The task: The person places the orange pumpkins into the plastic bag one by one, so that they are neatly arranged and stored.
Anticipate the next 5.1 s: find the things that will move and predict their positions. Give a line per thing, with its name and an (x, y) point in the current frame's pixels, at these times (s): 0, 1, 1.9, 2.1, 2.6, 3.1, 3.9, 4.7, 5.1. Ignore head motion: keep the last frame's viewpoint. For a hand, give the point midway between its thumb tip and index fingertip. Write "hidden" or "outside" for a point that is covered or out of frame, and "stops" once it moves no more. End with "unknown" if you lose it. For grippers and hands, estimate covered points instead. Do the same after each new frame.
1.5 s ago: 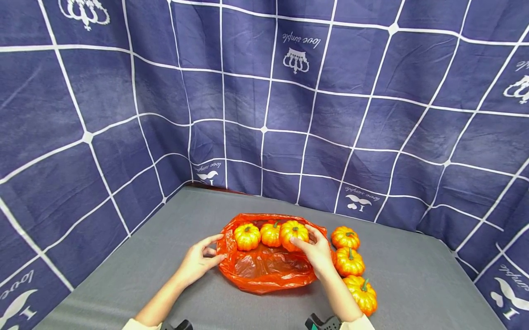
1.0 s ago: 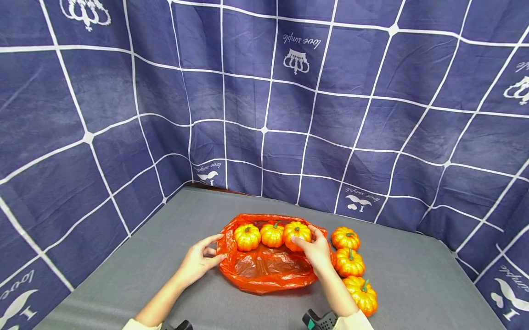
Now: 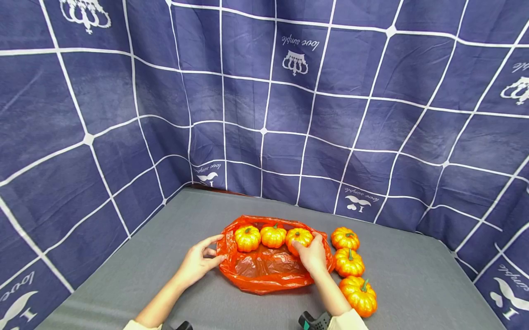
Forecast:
right hand: (303, 239) (302, 239) (310, 233) (314, 232) (325, 228) (341, 223) (353, 221) (346, 234) (344, 236)

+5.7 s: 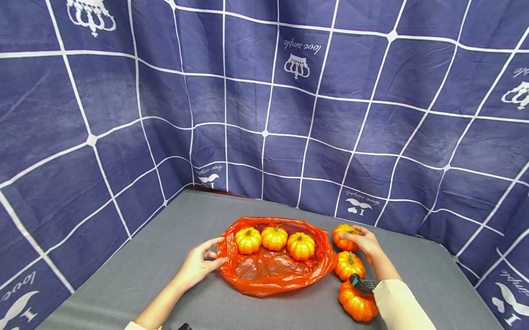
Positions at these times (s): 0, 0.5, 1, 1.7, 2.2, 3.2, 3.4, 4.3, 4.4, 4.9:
small orange pumpkin: (345, 237) (342, 228) (330, 222) (308, 225) (293, 233) (265, 251) (261, 254) (247, 263) stops
right hand: (346, 233) (342, 223) (328, 216) (306, 220) (290, 229) (260, 246) (256, 249) (243, 259) (243, 261) (242, 265)

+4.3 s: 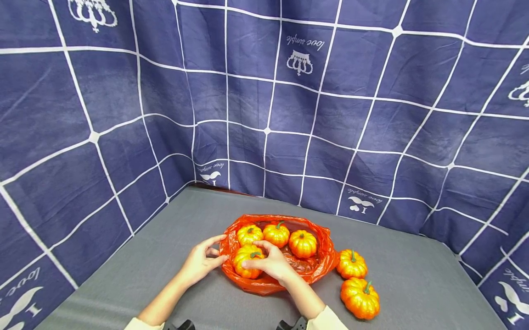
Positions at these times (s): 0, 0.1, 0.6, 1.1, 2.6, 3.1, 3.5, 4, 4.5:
right hand: (245, 257) (245, 258) (243, 262) (247, 258) (293, 251) (317, 253) (337, 250) (356, 246) (357, 252)

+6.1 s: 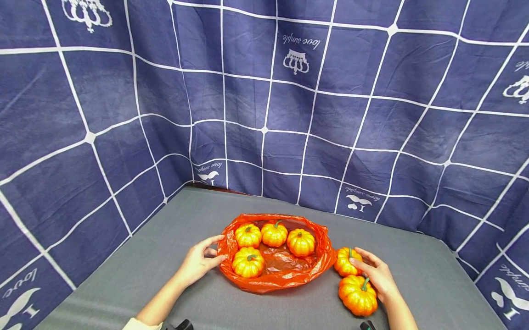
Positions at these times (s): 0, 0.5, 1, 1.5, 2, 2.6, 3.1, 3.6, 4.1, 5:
small orange pumpkin: (348, 262) (348, 262) (350, 260) (353, 253) (351, 250) (343, 250) (329, 251) (310, 247) (290, 250) (278, 255)
right hand: (354, 258) (354, 257) (357, 254) (362, 247) (360, 244) (351, 243) (336, 244) (317, 241) (295, 243) (282, 247)

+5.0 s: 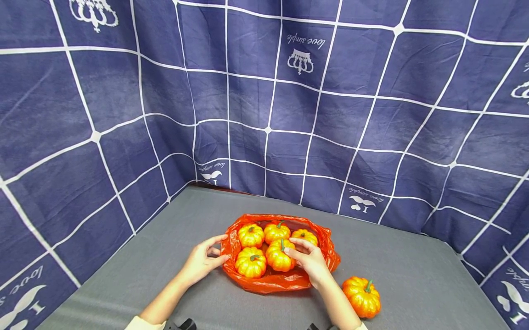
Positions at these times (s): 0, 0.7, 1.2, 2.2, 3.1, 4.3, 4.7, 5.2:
right hand: (285, 247) (284, 254) (283, 257) (287, 249) (312, 244) (368, 255) (371, 268) (368, 282)

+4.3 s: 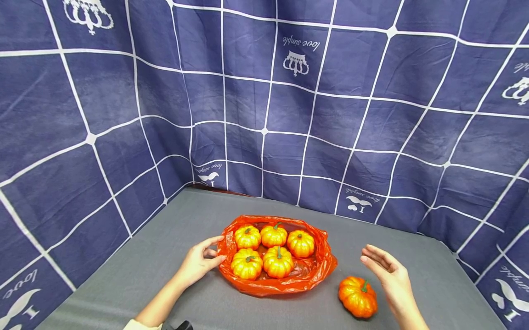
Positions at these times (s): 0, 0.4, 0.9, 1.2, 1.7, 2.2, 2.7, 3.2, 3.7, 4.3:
larger orange pumpkin: (357, 297) (357, 297) (357, 297) (358, 296) (357, 295) (358, 296) (357, 293) (356, 277) (346, 267) (328, 259)
right hand: (364, 255) (368, 268) (364, 281) (361, 288) (358, 294) (357, 294) (357, 290) (357, 275) (346, 265) (329, 257)

